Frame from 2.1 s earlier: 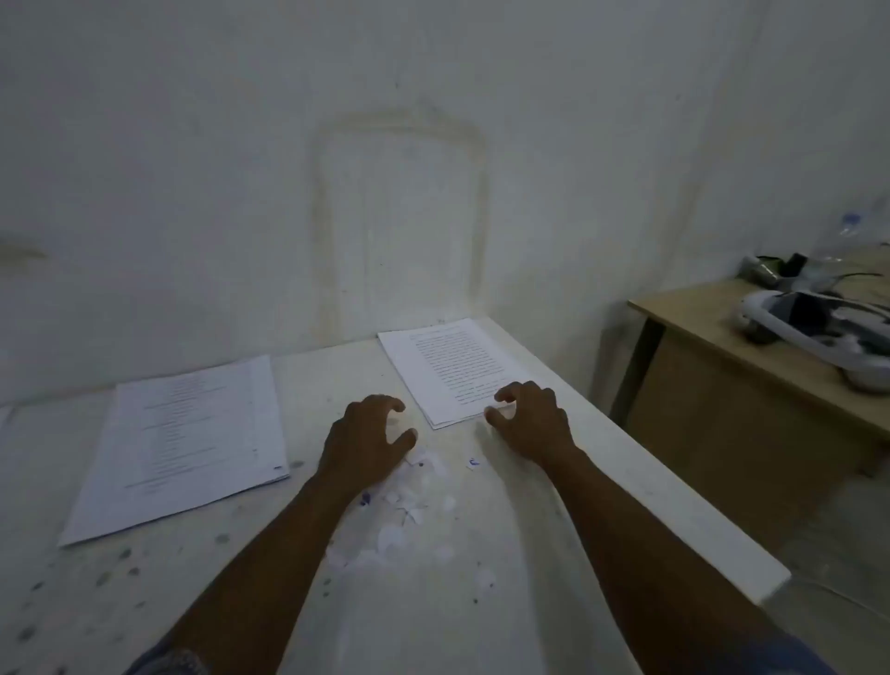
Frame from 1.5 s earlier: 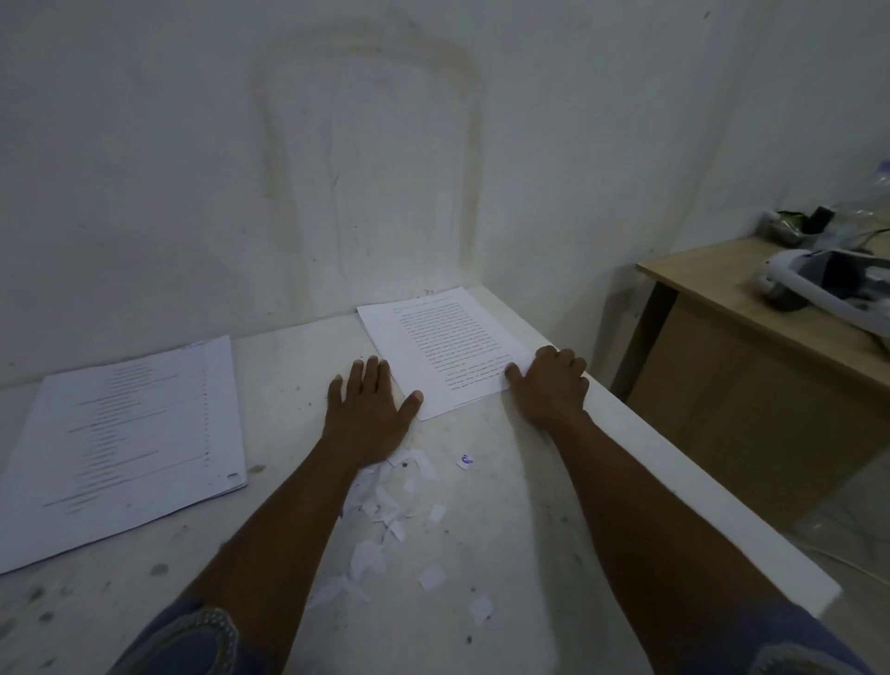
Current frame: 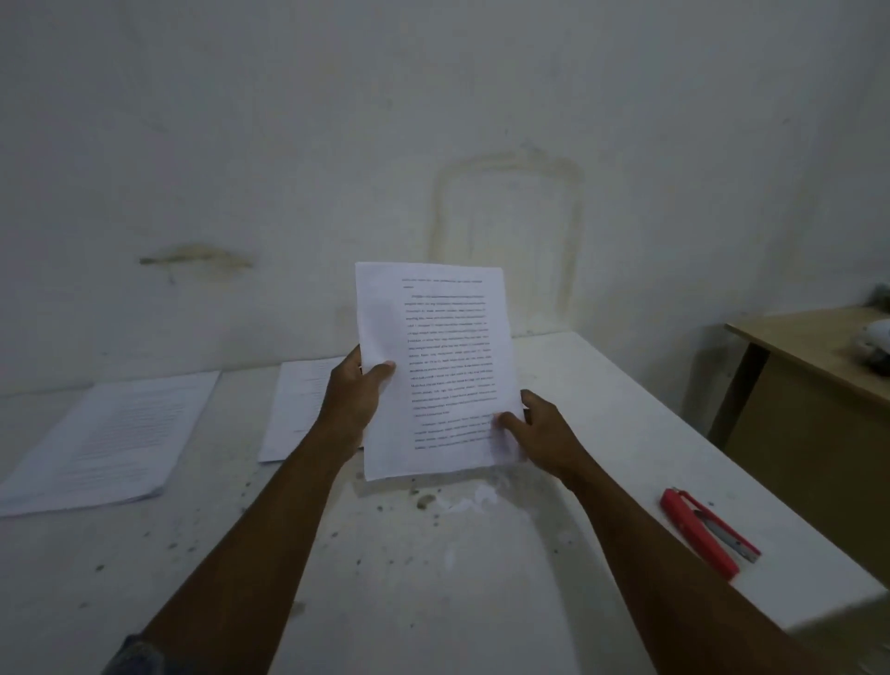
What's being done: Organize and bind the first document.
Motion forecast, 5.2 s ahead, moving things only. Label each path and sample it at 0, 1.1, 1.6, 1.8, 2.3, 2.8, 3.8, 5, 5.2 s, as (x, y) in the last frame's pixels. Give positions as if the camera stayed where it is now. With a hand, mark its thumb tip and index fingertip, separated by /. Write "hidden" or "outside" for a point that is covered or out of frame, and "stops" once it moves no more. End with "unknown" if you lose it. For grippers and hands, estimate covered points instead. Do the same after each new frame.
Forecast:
document with printed paragraphs: (438, 369) (355, 423) (392, 504) (409, 518) (451, 528) (454, 532) (365, 586) (355, 611) (355, 610)
red stapler: (706, 532) (706, 532) (706, 532) (706, 532) (706, 532) (658, 518) (329, 420) (303, 438) (307, 447)
left hand: (391, 357)/(389, 346) (285, 438)/(278, 415) (315, 449)/(316, 455) (333, 463)/(329, 460) (389, 470)/(384, 484) (393, 474)/(392, 493) (309, 510)/(306, 523) (297, 477)/(299, 482) (296, 478)/(297, 482)
right hand: (498, 413)/(500, 399) (429, 437)/(431, 423) (465, 498)/(455, 489) (481, 506)/(477, 498) (651, 521)/(674, 500) (642, 498)/(646, 477) (372, 386)/(367, 383) (337, 409)/(321, 419) (331, 415)/(315, 440)

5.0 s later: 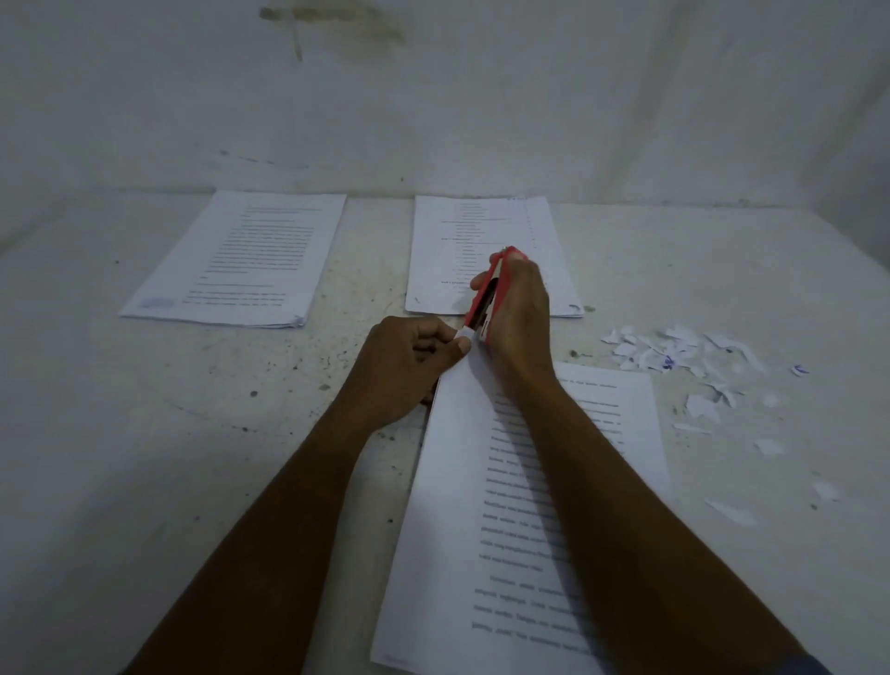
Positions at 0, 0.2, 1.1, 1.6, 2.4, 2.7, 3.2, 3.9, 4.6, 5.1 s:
red stapler: (491, 292) (489, 305) (486, 302) (484, 303) (490, 301) (491, 299) (487, 302) (535, 283) (504, 306) (508, 303)
left hand: (467, 339)/(463, 344) (465, 340)/(461, 344) (460, 345)/(456, 350) (460, 345)/(456, 349) (459, 345)/(453, 349) (461, 345)/(456, 349) (460, 346)/(455, 350) (454, 340)/(453, 342) (452, 338)/(453, 341) (458, 310)/(467, 342)
right hand: (516, 262)/(487, 272) (501, 268)/(473, 297) (514, 252)/(480, 292) (511, 251)/(483, 290) (496, 264)/(476, 292) (497, 265)/(474, 299) (493, 265)/(467, 291) (544, 245)/(530, 258) (496, 279)/(495, 269) (492, 305)/(490, 326)

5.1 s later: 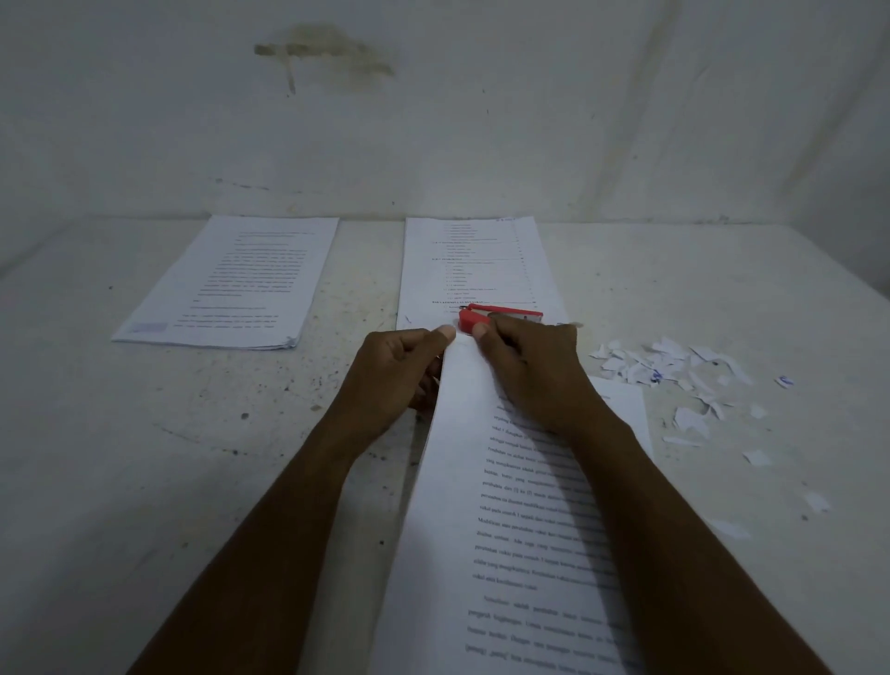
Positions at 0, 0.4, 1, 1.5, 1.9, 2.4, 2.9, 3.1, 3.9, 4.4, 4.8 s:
document with printed paragraphs: (520, 501) (520, 507) (520, 508) (522, 504) (518, 509) (521, 505) (520, 504) (520, 504) (518, 506) (521, 491) (528, 484)
left hand: (447, 328)/(457, 359) (456, 339)/(434, 385) (464, 336)/(458, 373) (461, 359)/(454, 357) (474, 411)/(464, 391) (457, 341)/(461, 346) (452, 339)/(451, 352) (454, 344)/(450, 358) (471, 369)/(455, 366) (471, 365)/(449, 375) (492, 365)/(464, 353)
right hand: (481, 323)/(480, 344) (482, 313)/(484, 343) (485, 309)/(481, 334) (487, 356)/(495, 346) (487, 393)/(504, 378) (489, 358)/(496, 340) (466, 353)/(469, 344) (465, 358)/(470, 353) (513, 324)/(516, 321) (805, 412)/(799, 415) (874, 465)/(863, 466)

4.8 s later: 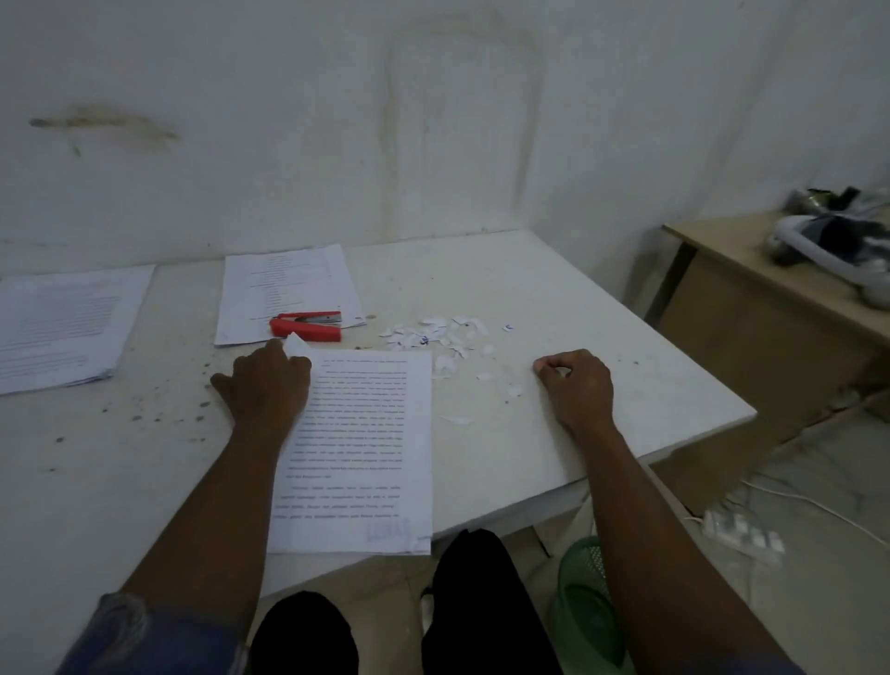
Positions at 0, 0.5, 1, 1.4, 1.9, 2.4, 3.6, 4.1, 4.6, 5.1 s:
document with printed paragraphs: (343, 440) (351, 442) (336, 433) (326, 428) (325, 432) (325, 439) (317, 444) (319, 443) (319, 443) (307, 452)
red stapler: (306, 327) (306, 327) (306, 327) (306, 327) (306, 327) (301, 323) (287, 312) (285, 311) (289, 314) (309, 326)
left hand: (294, 354)/(274, 350) (289, 354)/(279, 357) (275, 346)/(278, 345) (259, 342)/(253, 337) (253, 347)/(256, 344) (261, 353)/(255, 370) (273, 345)/(274, 359) (274, 346)/(276, 364) (272, 349)/(274, 363) (260, 348)/(267, 361)
right hand: (541, 362)/(540, 366) (506, 334)/(501, 337) (323, 327)/(324, 326) (304, 328)/(302, 322) (275, 338)/(273, 325) (289, 337)/(292, 303) (293, 283)/(276, 311) (285, 279)/(276, 309) (275, 305)/(277, 327) (289, 332)/(294, 310)

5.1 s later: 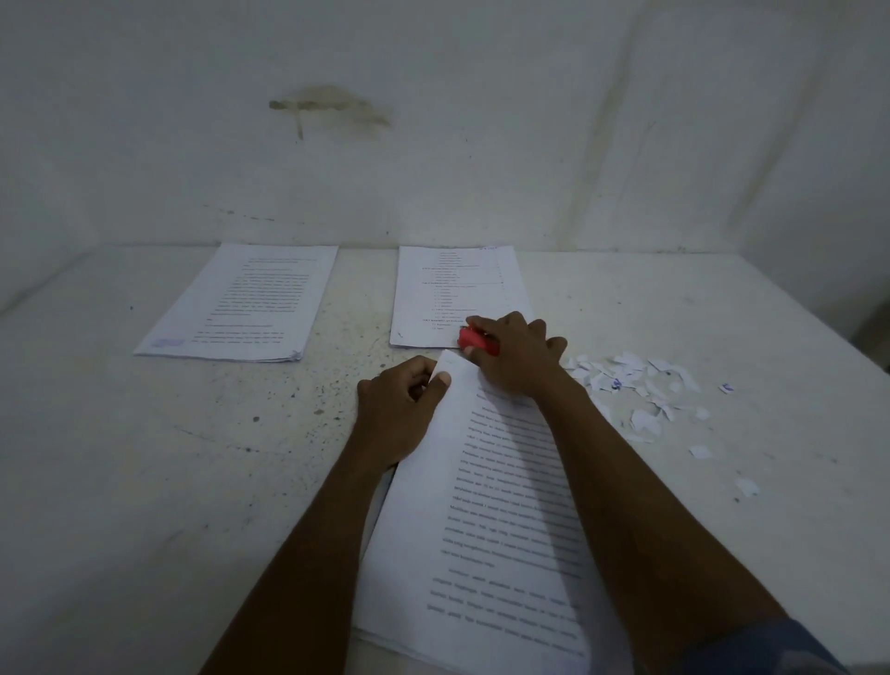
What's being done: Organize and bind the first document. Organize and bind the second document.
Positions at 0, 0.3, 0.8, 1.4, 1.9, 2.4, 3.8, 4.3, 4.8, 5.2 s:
document with printed paragraphs: (494, 508) (482, 474) (545, 330) (661, 296) (683, 305) (679, 300) stops
document with table of contents: (459, 292) (459, 292) (459, 292) (459, 292) (459, 292) (459, 292) (459, 292) (463, 296) (467, 291) (464, 238)
left hand: (449, 367)/(445, 377) (428, 338)/(428, 328) (467, 205)/(466, 217) (622, 288)/(603, 276) (654, 292)/(629, 281) (623, 283)/(594, 269) (449, 318)/(398, 299) (431, 306)/(394, 298) (414, 284)/(407, 291) (395, 254)/(388, 240)
right hand: (466, 345)/(470, 320) (527, 294)/(523, 286) (629, 332)/(616, 332) (726, 292)/(733, 287) (751, 300)/(758, 280) (697, 280)/(692, 264) (512, 315)/(537, 298) (510, 318)/(524, 316) (520, 306)/(528, 299) (521, 256)/(528, 241)

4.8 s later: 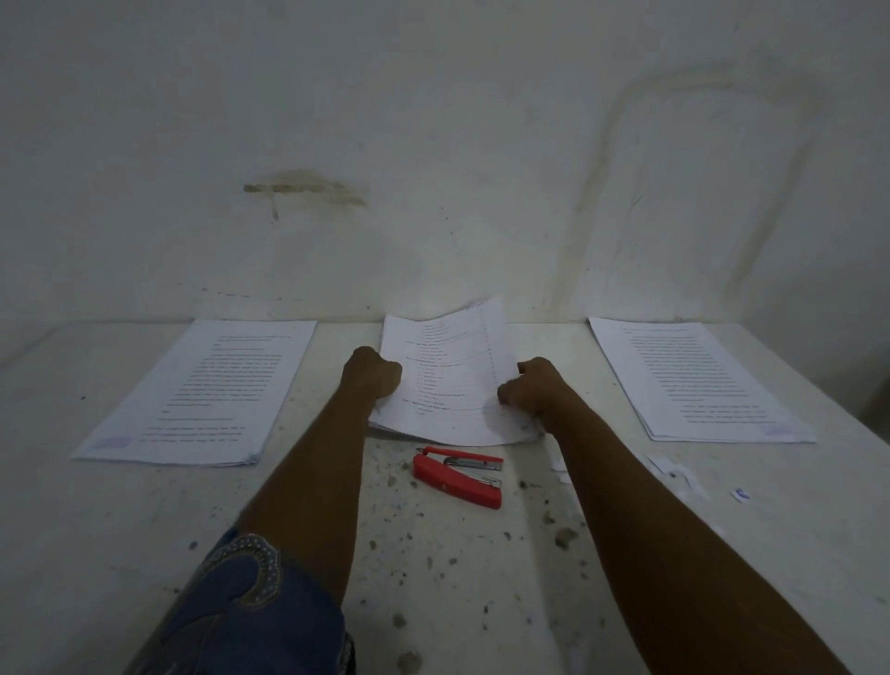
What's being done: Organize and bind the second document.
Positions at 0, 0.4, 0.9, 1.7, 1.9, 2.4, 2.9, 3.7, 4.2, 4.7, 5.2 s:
document with table of contents: (448, 376) (437, 331) (400, 439) (364, 513) (350, 524) (341, 559) (349, 571) (384, 626) stops
red stapler: (458, 476) (458, 476) (458, 476) (458, 476) (458, 476) (462, 467) (481, 403) (385, 396) (380, 401) (376, 409) (373, 407)
left hand: (391, 368)/(383, 374) (361, 349)/(356, 332) (297, 486)/(278, 436) (258, 371)/(258, 424) (250, 394)/(225, 451) (248, 438)/(246, 467) (270, 442)/(267, 470) (351, 459)/(349, 486) (358, 463)/(355, 478) (360, 462)/(352, 484) (358, 462)/(353, 485)
right hand: (506, 392)/(515, 382) (500, 350)/(508, 331) (487, 491)/(501, 470) (471, 532)/(463, 504) (492, 502)/(458, 516) (437, 479)/(452, 444) (485, 386)/(474, 393) (387, 377)/(367, 399) (379, 376)/(374, 386) (362, 371)/(367, 384) (360, 370)/(361, 392)

